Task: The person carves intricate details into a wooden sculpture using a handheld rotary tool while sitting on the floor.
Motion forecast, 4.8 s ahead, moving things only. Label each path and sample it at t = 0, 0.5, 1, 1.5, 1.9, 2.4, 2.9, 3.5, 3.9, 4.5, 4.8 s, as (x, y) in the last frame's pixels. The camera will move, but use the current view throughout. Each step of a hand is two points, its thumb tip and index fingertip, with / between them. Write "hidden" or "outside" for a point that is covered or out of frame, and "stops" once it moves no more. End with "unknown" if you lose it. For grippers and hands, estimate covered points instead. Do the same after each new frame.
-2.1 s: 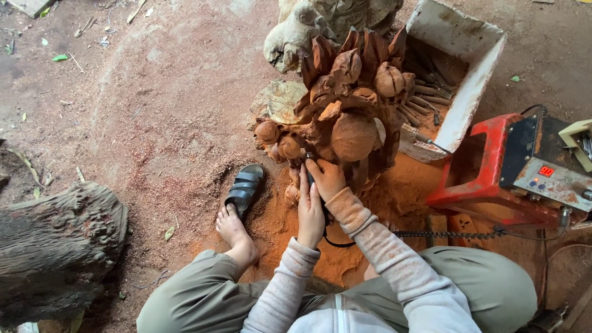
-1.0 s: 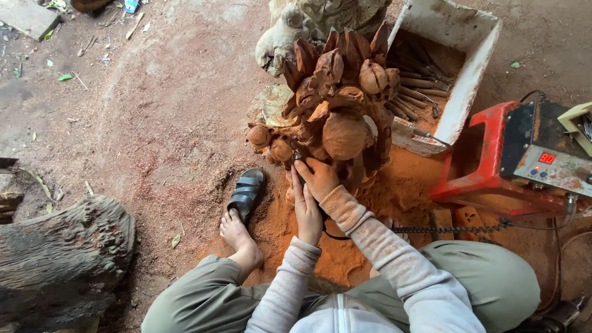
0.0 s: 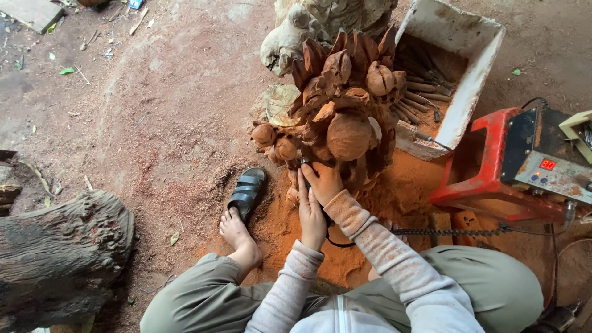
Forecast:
left hand: (310, 190)/(297, 169) (314, 191)/(301, 170) (306, 189)/(294, 169) (307, 188)/(296, 165) (306, 188)/(296, 165) (306, 191)/(295, 166) (307, 183)/(297, 158) (304, 182)/(292, 157) stops
right hand: (301, 166)/(310, 182) (301, 166)/(307, 182) (297, 166)/(299, 183) (300, 166)/(299, 181) (299, 167)/(297, 183) (297, 165)/(294, 177) (302, 158)/(307, 175) (297, 158)/(301, 173) stops

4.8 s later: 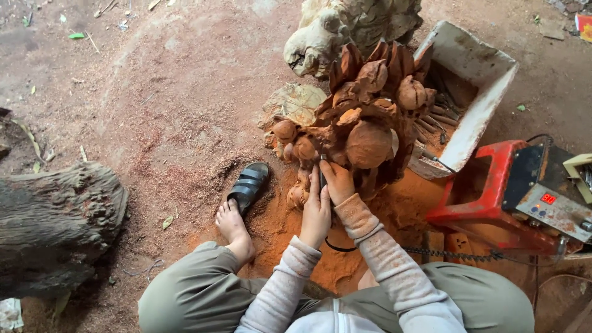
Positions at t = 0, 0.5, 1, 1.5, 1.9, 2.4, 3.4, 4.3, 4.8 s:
black handheld rotary carving tool: (323, 180) (318, 184) (310, 187) stops
left hand: (326, 185)/(316, 161) (328, 196)/(324, 167) (322, 200)/(317, 172) (316, 202)/(311, 174) (315, 200)/(312, 171) (319, 201)/(316, 173) (324, 203)/(320, 168) (320, 208)/(322, 171) (317, 207)/(317, 171)
right hand: (318, 161)/(318, 174) (318, 165)/(312, 175) (314, 167)/(306, 166) (317, 167)/(311, 164) (317, 169)/(307, 165) (318, 170)/(312, 163) (314, 167)/(300, 160) (322, 170)/(316, 164) (318, 167)/(307, 162)

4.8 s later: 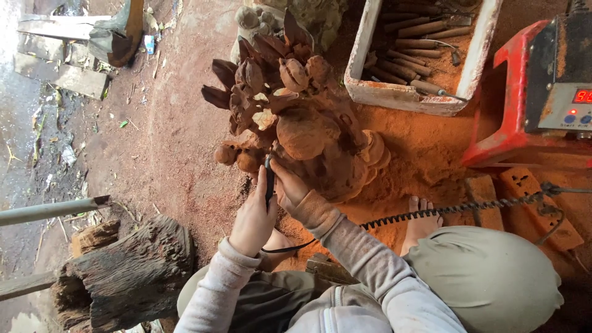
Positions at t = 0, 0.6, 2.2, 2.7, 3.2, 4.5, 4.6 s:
black handheld rotary carving tool: (269, 181) (273, 179) (420, 151) (441, 143) (434, 167) (447, 169) (446, 167)
right hand: (274, 160)/(266, 158) (271, 159)/(266, 154) (414, 93)/(397, 118) (447, 82)/(425, 114) (429, 110)/(414, 140) (446, 106)/(428, 140) (444, 106)/(426, 139)

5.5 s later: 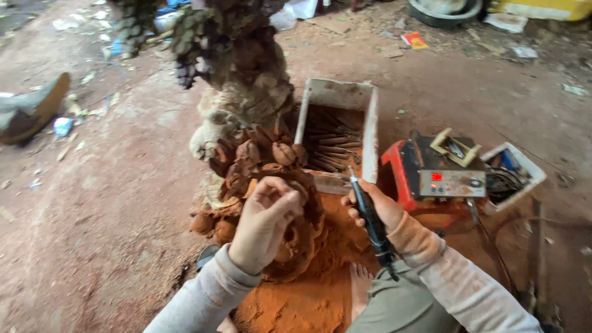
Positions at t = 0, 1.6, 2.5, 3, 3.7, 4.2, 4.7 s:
black handheld rotary carving tool: (370, 220) (393, 208) (398, 217) (398, 222) (398, 223) (399, 222) (404, 216)
left hand: (292, 200)/(284, 190) outside/(345, 330) (226, 287)/(227, 292) (225, 283)/(221, 283) (222, 281)/(217, 289) unknown
right hand: (365, 180)/(356, 199) (379, 174)/(364, 186) (388, 178)/(383, 198) (391, 182)/(383, 200) (391, 182)/(383, 200) (386, 177)/(379, 198) (391, 173)/(386, 196)

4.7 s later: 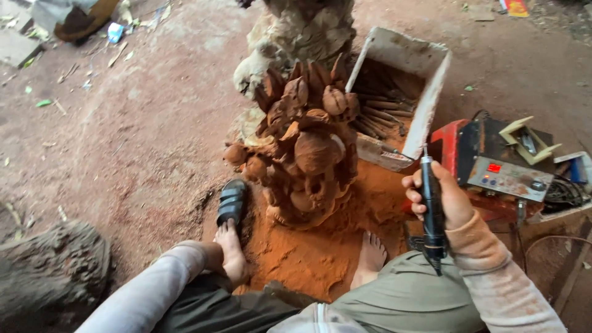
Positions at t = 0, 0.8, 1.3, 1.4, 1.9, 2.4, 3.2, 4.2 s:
black handheld rotary carving tool: (432, 207) (425, 207) (453, 232) (446, 230) (456, 221) (466, 213) (458, 241) (299, 191)
left hand: (158, 330)/(150, 314) (231, 217)/(227, 218) (231, 207)/(230, 212) (225, 247)/(230, 240) (209, 274)/(214, 252) (351, 237)/(359, 217) (353, 272)/(353, 259) (301, 196)/(303, 187)
right hand: (434, 158)/(419, 180) (426, 166)/(414, 184) (467, 193)/(448, 211) (460, 193)/(443, 210) (471, 194)/(452, 213) (481, 190)/(461, 211) (474, 201)/(452, 218) (291, 159)/(287, 173)

